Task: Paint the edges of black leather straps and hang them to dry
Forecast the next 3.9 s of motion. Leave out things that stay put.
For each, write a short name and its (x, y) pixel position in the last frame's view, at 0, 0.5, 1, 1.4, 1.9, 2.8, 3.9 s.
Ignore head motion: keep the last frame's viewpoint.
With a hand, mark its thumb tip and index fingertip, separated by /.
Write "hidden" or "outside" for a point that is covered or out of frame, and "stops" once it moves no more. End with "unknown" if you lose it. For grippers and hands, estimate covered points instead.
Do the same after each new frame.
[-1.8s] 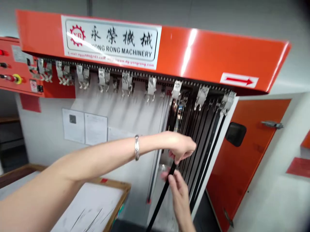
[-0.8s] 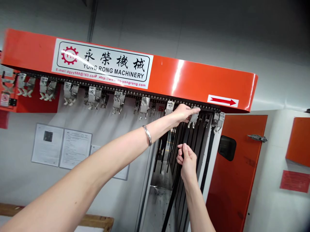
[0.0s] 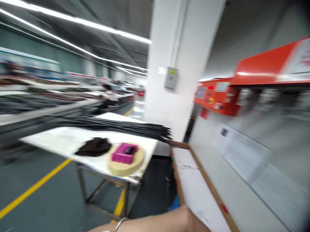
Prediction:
black leather strap: hidden hidden hidden (131, 116) (140, 130) (126, 140) (125, 151)

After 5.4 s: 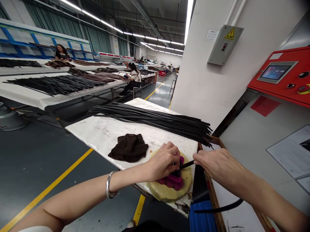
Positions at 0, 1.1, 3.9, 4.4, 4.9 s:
black leather strap: (188, 164) (181, 168) hidden hidden hidden
left hand: (179, 169)/(178, 170) (149, 158)/(155, 152) unknown
right hand: (202, 160)/(202, 168) (187, 171)/(183, 173) unknown

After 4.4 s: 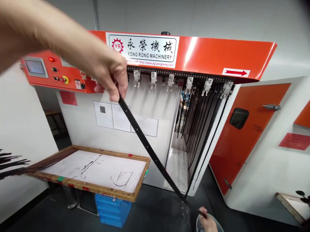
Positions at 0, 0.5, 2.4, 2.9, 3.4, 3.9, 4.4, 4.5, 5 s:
black leather strap: (185, 178) (191, 140) hidden hidden hidden hidden hidden hidden hidden

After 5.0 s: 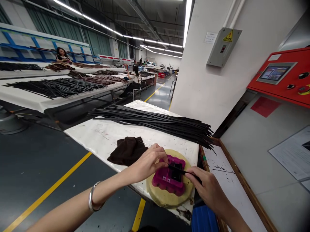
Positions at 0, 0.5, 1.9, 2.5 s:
black leather strap: (186, 172) (187, 175) (193, 169) (195, 170)
left hand: (169, 164)/(166, 167) (170, 166)/(168, 171) (185, 175)/(185, 175) (168, 130)/(167, 133)
right hand: (187, 173)/(185, 178) (190, 176)/(186, 178) (202, 162)/(202, 167) (196, 172)/(191, 171)

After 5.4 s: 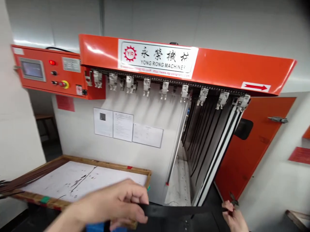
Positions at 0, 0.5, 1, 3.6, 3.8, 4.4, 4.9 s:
black leather strap: (189, 211) (198, 181) (205, 161) hidden hidden hidden hidden

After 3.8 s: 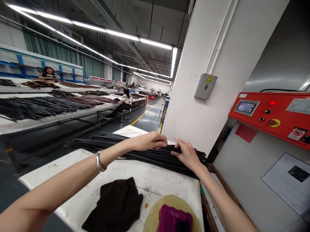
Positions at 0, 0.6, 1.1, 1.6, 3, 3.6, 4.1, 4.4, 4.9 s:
black leather strap: (170, 148) (231, 174) (218, 228) outside outside outside (222, 231) outside outside
left hand: (167, 144)/(164, 148) (172, 165)/(162, 166) (193, 224)/(186, 217) outside outside outside outside outside (156, 196)/(155, 189)
right hand: (175, 151)/(174, 140) (242, 184)/(240, 181) (227, 230)/outside outside outside (218, 231)/outside outside/(223, 228) outside outside

